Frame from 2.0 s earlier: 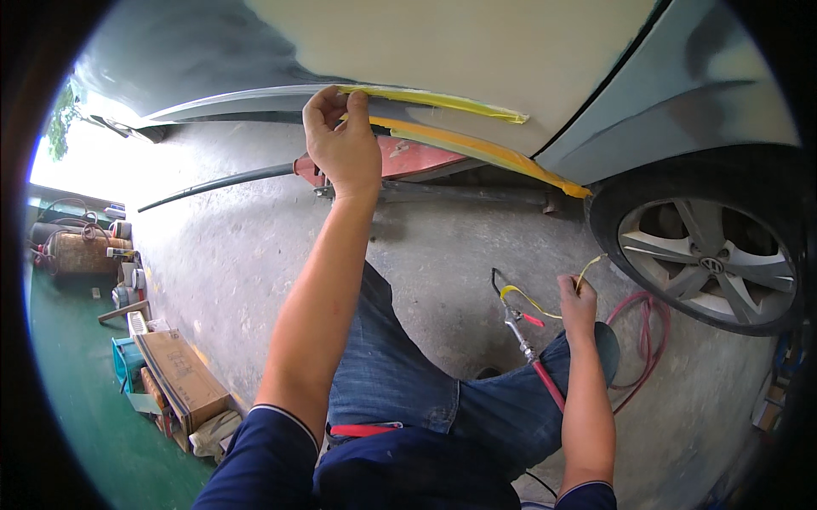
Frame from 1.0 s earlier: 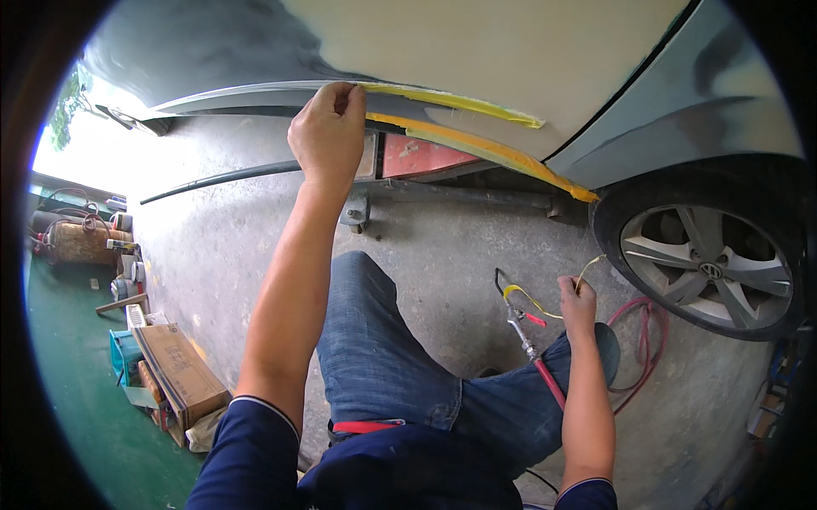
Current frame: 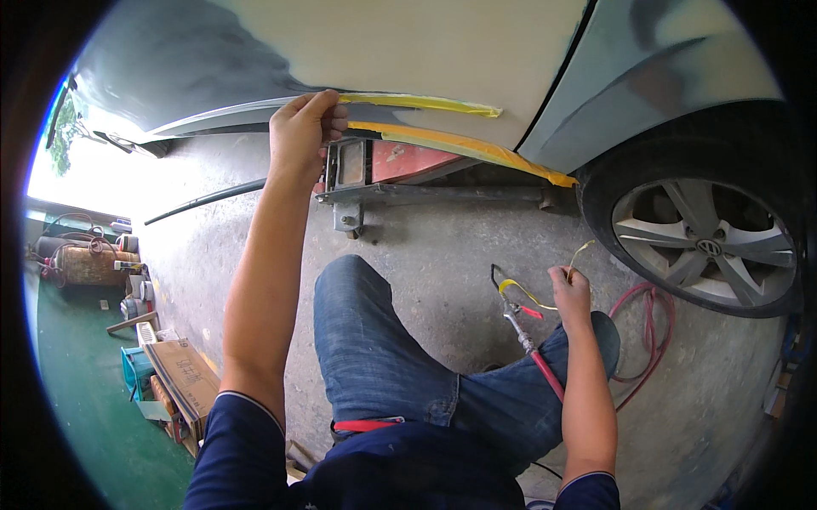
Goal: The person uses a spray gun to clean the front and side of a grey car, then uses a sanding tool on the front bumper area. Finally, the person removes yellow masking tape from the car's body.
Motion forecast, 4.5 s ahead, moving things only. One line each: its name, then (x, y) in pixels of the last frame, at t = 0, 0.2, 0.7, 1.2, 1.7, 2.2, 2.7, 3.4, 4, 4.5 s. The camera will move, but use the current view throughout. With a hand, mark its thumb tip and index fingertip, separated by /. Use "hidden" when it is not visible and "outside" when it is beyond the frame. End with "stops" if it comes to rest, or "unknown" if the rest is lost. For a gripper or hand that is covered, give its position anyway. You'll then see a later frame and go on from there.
bunch of yellow masking tape strips: (569, 270) (571, 272) (570, 274) (533, 210) (557, 246) (551, 252) (543, 251) (544, 252) (541, 255) (539, 257)
left hand: (332, 92)/(338, 96) (340, 76)/(348, 81) (548, 180)/(545, 169) (524, 304)/(529, 295) (346, 102)/(331, 97) (342, 100)/(334, 96) (340, 100)/(335, 98) (327, 103)/(319, 99) (327, 98)/(335, 102) (398, 89)/(407, 93)
right hand: (555, 270)/(552, 274) (556, 270)/(553, 275) (556, 273)/(551, 278) (513, 194)/(488, 196) (542, 244)/(532, 247) (538, 253)/(533, 259) (531, 253)/(531, 264) (532, 255)/(532, 266) (530, 257)/(531, 269) (527, 260)/(529, 273)

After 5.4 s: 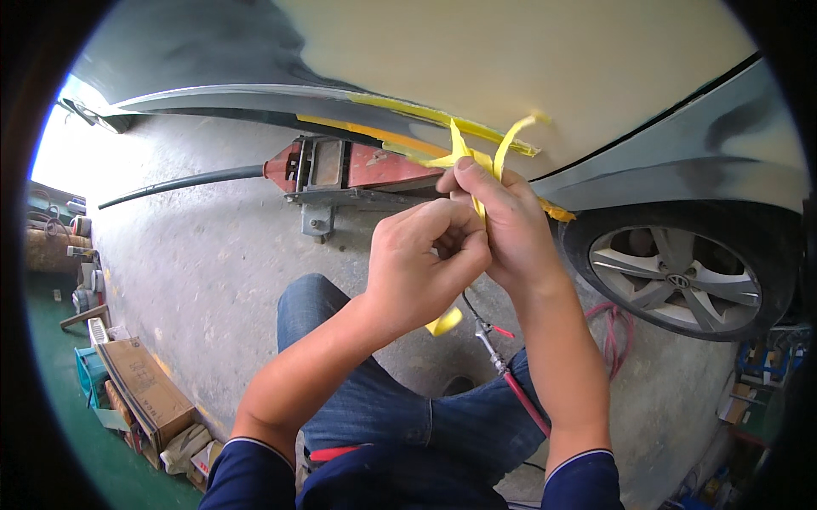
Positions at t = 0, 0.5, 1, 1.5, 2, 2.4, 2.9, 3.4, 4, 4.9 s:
bunch of yellow masking tape strips: (477, 172) (603, 284) (595, 355) (721, 274) (740, 280) (740, 281) (735, 278) (736, 281) (738, 275) (734, 274)
left hand: (477, 234)/(472, 232) (381, 105)/(387, 117) (426, 123)/(433, 131) (394, 122)/(403, 125) (407, 110)/(416, 112) (402, 115)/(416, 114) (403, 110)/(415, 113) (401, 133)/(415, 135) (411, 114)/(419, 117) (409, 112)/(420, 113)
right hand: (470, 157)/(445, 173) (589, 277)/(568, 296) (579, 364)/(577, 356) (765, 209)/(766, 194) (772, 198)/(772, 184) (772, 202)/(772, 183) (767, 202)/(768, 185) (768, 203)/(770, 188) (773, 202)/(773, 185) (768, 192)/(769, 177)

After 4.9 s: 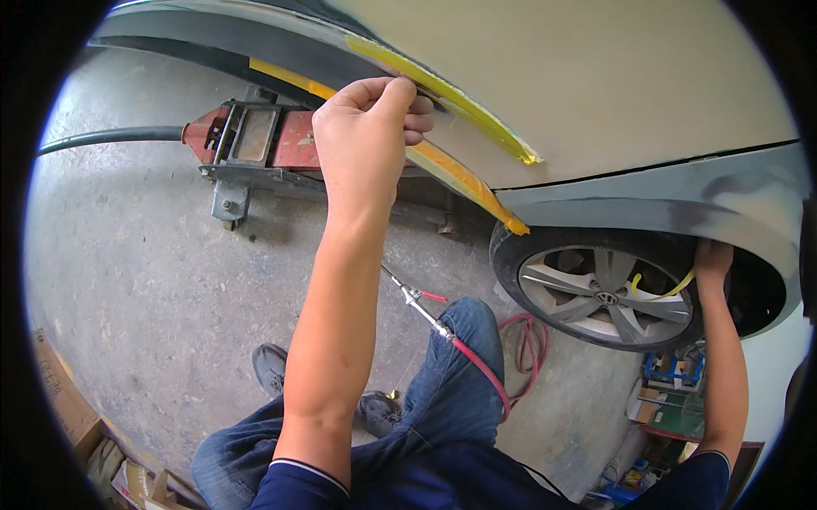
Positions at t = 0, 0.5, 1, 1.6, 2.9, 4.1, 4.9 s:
yellow masking tape strip: (453, 98) (453, 98) (453, 98) (452, 105) (482, 169) (510, 250) (487, 178)
left hand: (406, 83)/(413, 89) (384, 106)/(395, 113) (396, 80)/(402, 86) (391, 87)/(395, 93) (475, 200)/(475, 214) (566, 251)/(541, 230) (510, 172)/(502, 160)

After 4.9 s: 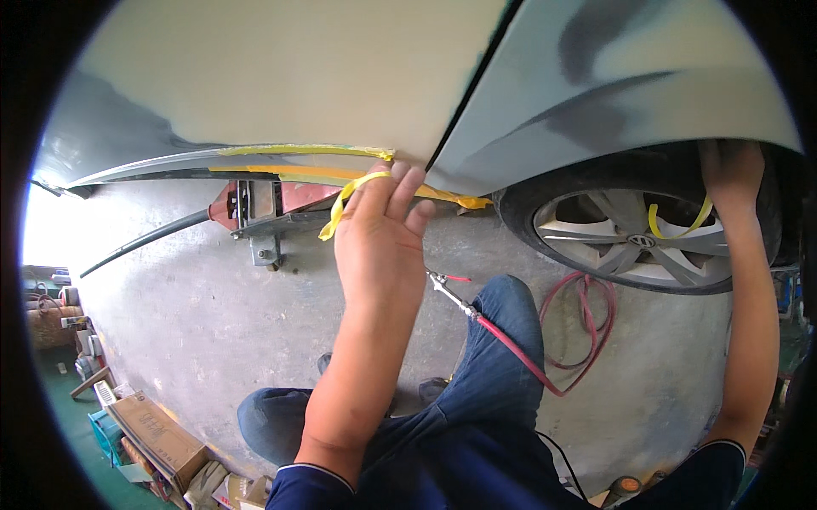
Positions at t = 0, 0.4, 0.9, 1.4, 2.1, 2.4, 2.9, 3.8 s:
yellow masking tape strip: (345, 198) (351, 174) (349, 167) (349, 164) (365, 155) (366, 162) (363, 154) (358, 151)
left hand: (381, 174)/(386, 160) (378, 160)/(382, 161) (379, 157)/(385, 159) (386, 157)/(390, 162) (379, 152)/(380, 158) (373, 162)/(376, 164) (369, 153)/(375, 156) (359, 152)/(354, 156)

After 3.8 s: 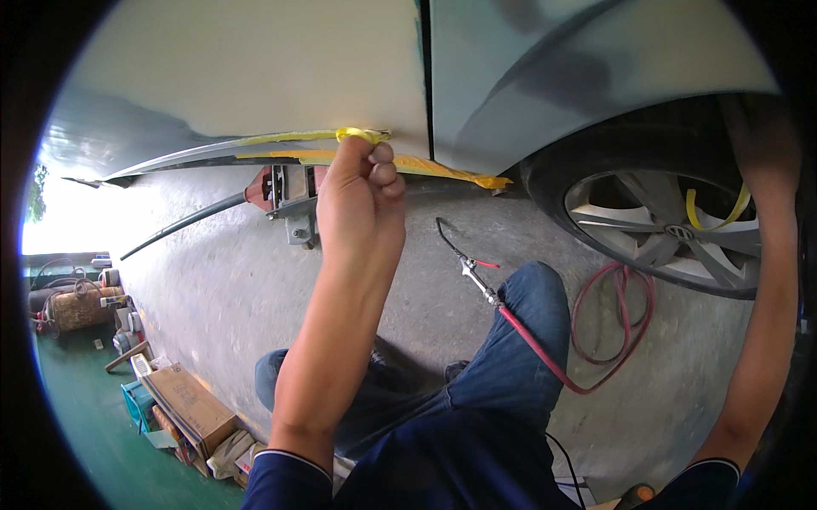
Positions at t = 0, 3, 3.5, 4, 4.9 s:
bunch of yellow masking tape strips: (723, 223) hidden hidden (734, 226) (740, 239)
yellow masking tape strip: (357, 134) (437, 160) (432, 268) (430, 245) (425, 210)
left hand: (361, 135)/(357, 139) (402, 155)/(395, 149) (422, 238)/(419, 235) (406, 165)/(396, 186) (455, 186)/(406, 139)

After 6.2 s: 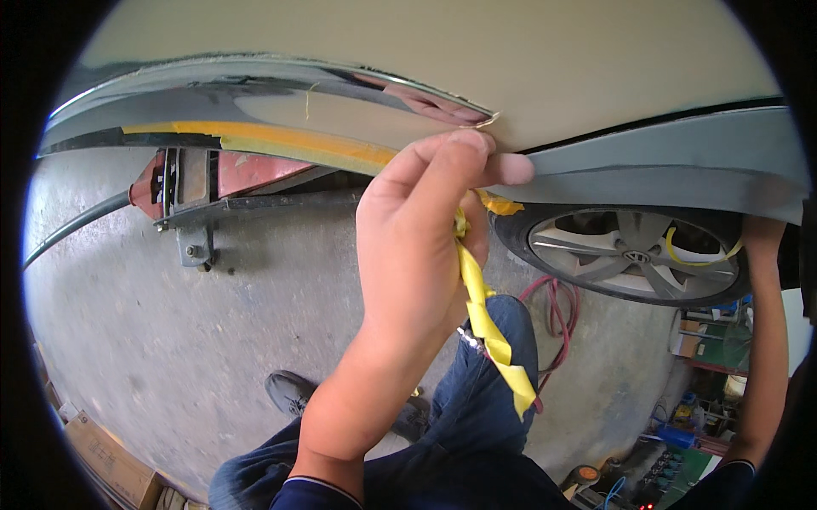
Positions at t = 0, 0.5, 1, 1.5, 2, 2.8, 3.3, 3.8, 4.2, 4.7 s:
yellow masking tape strip: (485, 319) (508, 305) (549, 264) (506, 270) (502, 317) (512, 314) (441, 322) (408, 304) (421, 310) (373, 289)
left hand: (464, 135)/(486, 143) (466, 130)/(489, 146) (477, 134)/(493, 143) (481, 137)/(475, 156) (486, 136)/(511, 143) (477, 160)/(506, 149) (459, 137)/(505, 134) (476, 131)/(505, 131) (461, 136)/(507, 129) (473, 126)/(499, 127)

